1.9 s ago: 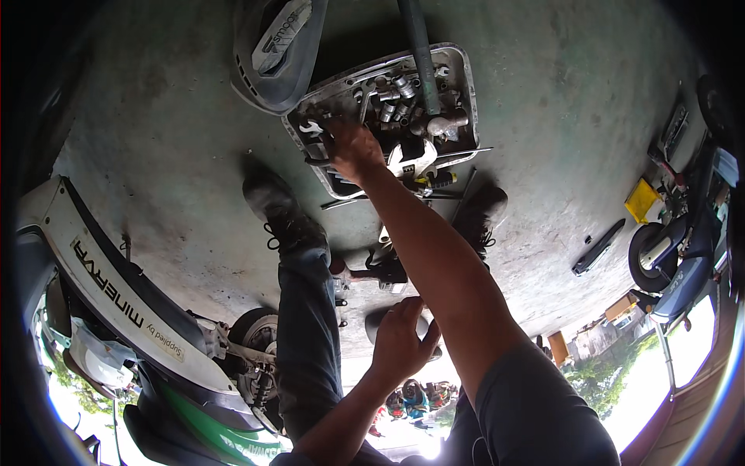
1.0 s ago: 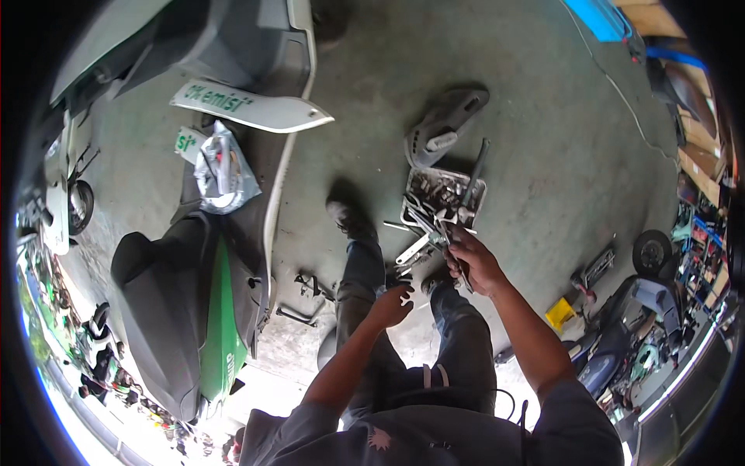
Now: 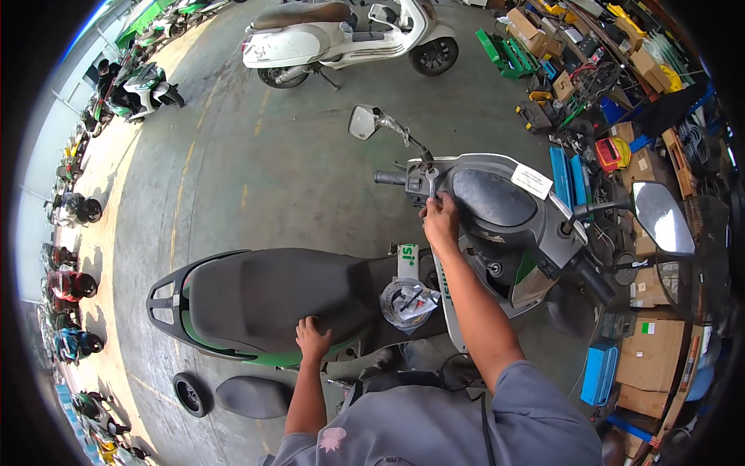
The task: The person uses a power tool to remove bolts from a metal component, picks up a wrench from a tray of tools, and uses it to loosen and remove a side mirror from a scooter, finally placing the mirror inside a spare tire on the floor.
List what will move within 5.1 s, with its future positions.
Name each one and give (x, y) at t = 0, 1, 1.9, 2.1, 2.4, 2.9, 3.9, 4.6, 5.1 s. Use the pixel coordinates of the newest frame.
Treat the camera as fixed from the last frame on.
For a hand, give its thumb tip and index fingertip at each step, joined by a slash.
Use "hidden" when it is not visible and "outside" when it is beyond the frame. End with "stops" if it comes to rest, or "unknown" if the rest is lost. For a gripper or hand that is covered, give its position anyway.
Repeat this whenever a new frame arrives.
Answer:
silver combination wrench: (433, 192) (426, 203) (428, 205) (425, 202) (420, 199) (415, 204) (499, 183) (510, 165) (516, 174)
side mirror with taped stem: (375, 121) (375, 121) (375, 121) (375, 121) (375, 121) (375, 121) (349, 135) (412, 152) (454, 134)
left hand: (327, 332)/(315, 320) (381, 171)/(372, 184) (380, 183)/(373, 186) (380, 180)/(374, 187) (381, 180)/(386, 185) (375, 190)/(373, 192) (315, 140)/(330, 126) (404, 181)/(397, 133) (454, 153)/(433, 118)
right hand: (428, 202)/(427, 201) (431, 197)/(422, 206) (433, 198)/(428, 213) (431, 196)/(422, 210) (429, 192)/(421, 204) (420, 200)/(419, 214) (497, 189)/(498, 195) (510, 172)/(519, 166) (508, 172)/(516, 169)

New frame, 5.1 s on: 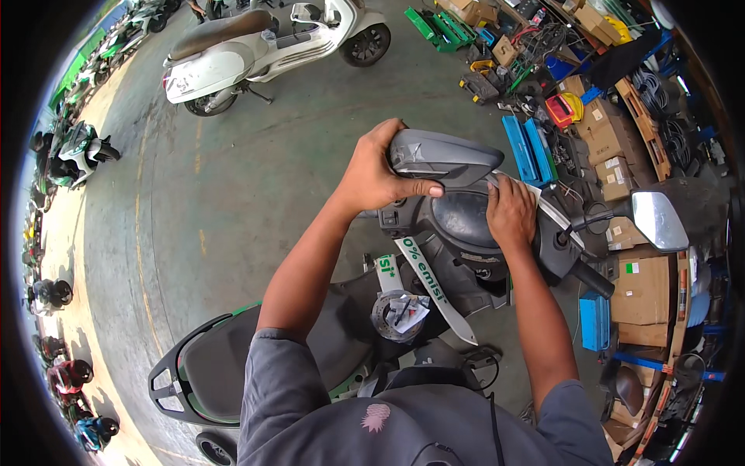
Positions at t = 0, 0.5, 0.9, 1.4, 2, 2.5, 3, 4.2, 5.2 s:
silver combination wrench: (501, 184) (493, 182) (467, 193) (378, 231) (393, 231) (405, 219) hidden (337, 281) (309, 322)
side mirror with taped stem: (431, 158) (433, 151) (405, 136) (397, 146) (410, 152) (418, 151) (424, 157) (419, 172) (363, 116)
left hand: (440, 192)/(406, 146) (417, 186)/(413, 156) (386, 167)/(392, 151) (374, 176)/(389, 160) (389, 181)/(397, 165) (395, 180)/(403, 168) (407, 184)/(406, 162) (325, 259)/(336, 253) (328, 310)/(319, 309)
right hand: (492, 185)/(500, 178) (491, 185)/(499, 176) (470, 209)/(476, 207) (370, 236)/(368, 245) (389, 232)/(388, 244) (402, 224)/(401, 234) (412, 158)/(409, 149) (405, 229)/(418, 207) (370, 133)/(391, 113)

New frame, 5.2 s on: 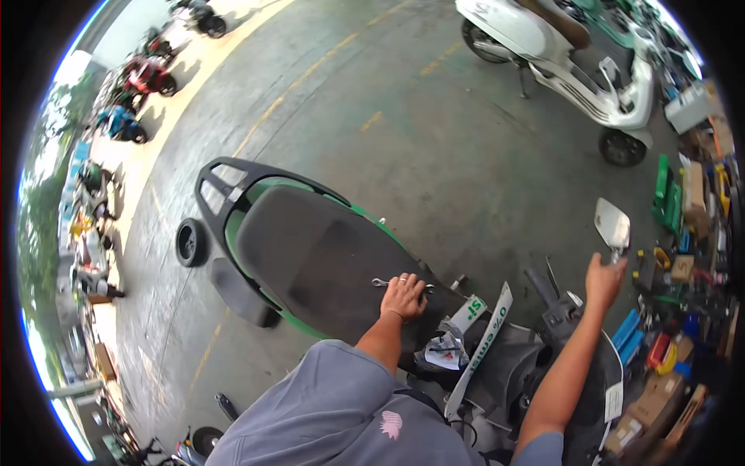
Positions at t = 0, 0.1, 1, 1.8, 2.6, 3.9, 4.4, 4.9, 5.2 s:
silver combination wrench: (402, 285) (417, 280) (421, 275) (425, 273) (419, 282) (404, 290) stops
side mirror with taped stem: (612, 233) (620, 239) hidden hidden (623, 326) (590, 361) (605, 239) (557, 312) (616, 370)
left hand: (425, 296)/(420, 288) (433, 296)/(428, 286) (441, 293)/(434, 285) (444, 290)/(438, 282) (438, 295)/(432, 288) (424, 301)/(423, 290) stops
right hand: (604, 250)/(624, 256) (605, 254)/(626, 259) (552, 241)/(566, 215) (586, 238)/(603, 214) (620, 284)/(625, 286) (610, 319)/(609, 317) (624, 246)/(607, 257) (576, 314)/(601, 294) (614, 353)/(620, 329)

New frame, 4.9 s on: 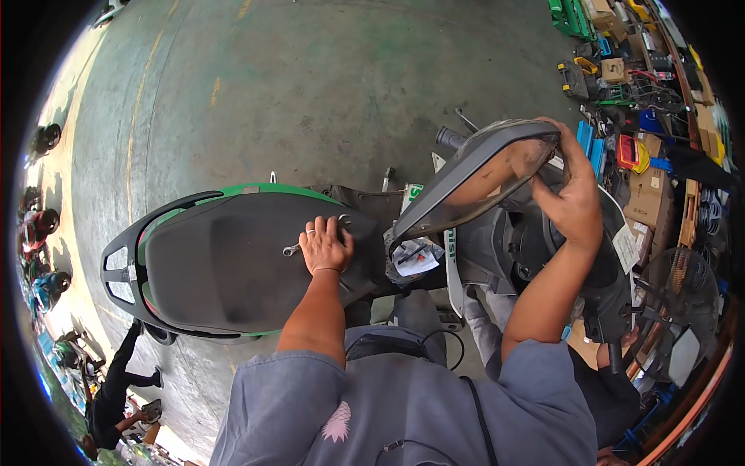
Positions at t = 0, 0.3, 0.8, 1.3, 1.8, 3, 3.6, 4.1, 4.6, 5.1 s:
silver combination wrench: (318, 236) (318, 237) (317, 237) (296, 246) (320, 234) (328, 364) (247, 356) (217, 340) (182, 382) (204, 329)
side mirror with taped stem: (495, 172) (614, 216) (431, 86) (344, 236) (456, 291) (288, 408) (241, 396) (194, 413) (170, 378) (159, 321)
left hand: (344, 232)/(336, 222) (345, 231)/(336, 223) (343, 232)/(334, 224) (346, 239)/(331, 221) (343, 232)/(338, 220) (299, 406)/(302, 393) (244, 396)/(243, 392) (201, 415)/(202, 410) (179, 389)/(180, 388) (170, 332)/(169, 331)
right hand: (522, 165)/(544, 124) (604, 198)/(593, 159) (441, 81)/(452, 79) (397, 249)/(382, 232) (442, 303)/(441, 291) (330, 366)/(317, 355) (247, 359)/(247, 352) (217, 345)/(221, 338) (182, 386)/(184, 381) (203, 331)/(203, 326)

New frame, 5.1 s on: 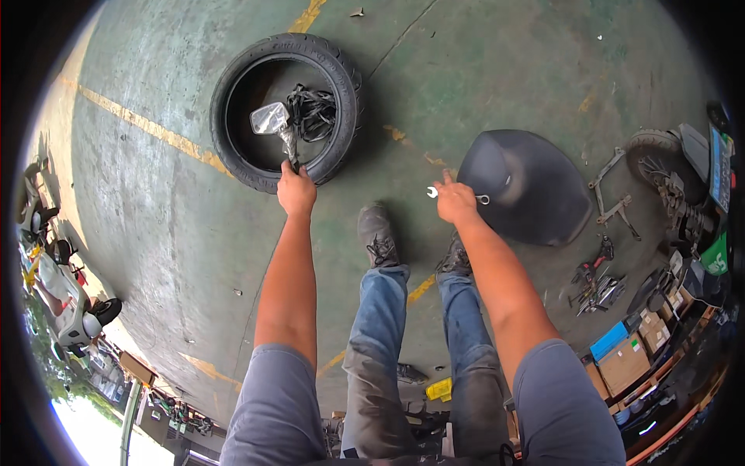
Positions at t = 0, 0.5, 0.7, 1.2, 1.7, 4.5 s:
silver combination wrench: (458, 196) (506, 205) (512, 253) hidden hidden hidden
side mirror with taped stem: (276, 123) (312, 112) (338, 128) (416, 209) (450, 222) hidden
black scooter tire: (286, 113) (300, 133) (328, 154) (408, 233) (445, 246) hidden
bundle of black cables and parts: (313, 113) (313, 113) (346, 160) (426, 245) (456, 256) hidden
left hand: (306, 165)/(290, 162) (351, 179)/(320, 163) (374, 200)/(344, 178) (432, 269)/(419, 253) (443, 269)/(439, 253) unknown
right hand: (453, 200)/(447, 188) (493, 206)/(491, 190) (502, 258)/(500, 243) (478, 406)/(484, 400) (423, 424)/(425, 422) unknown

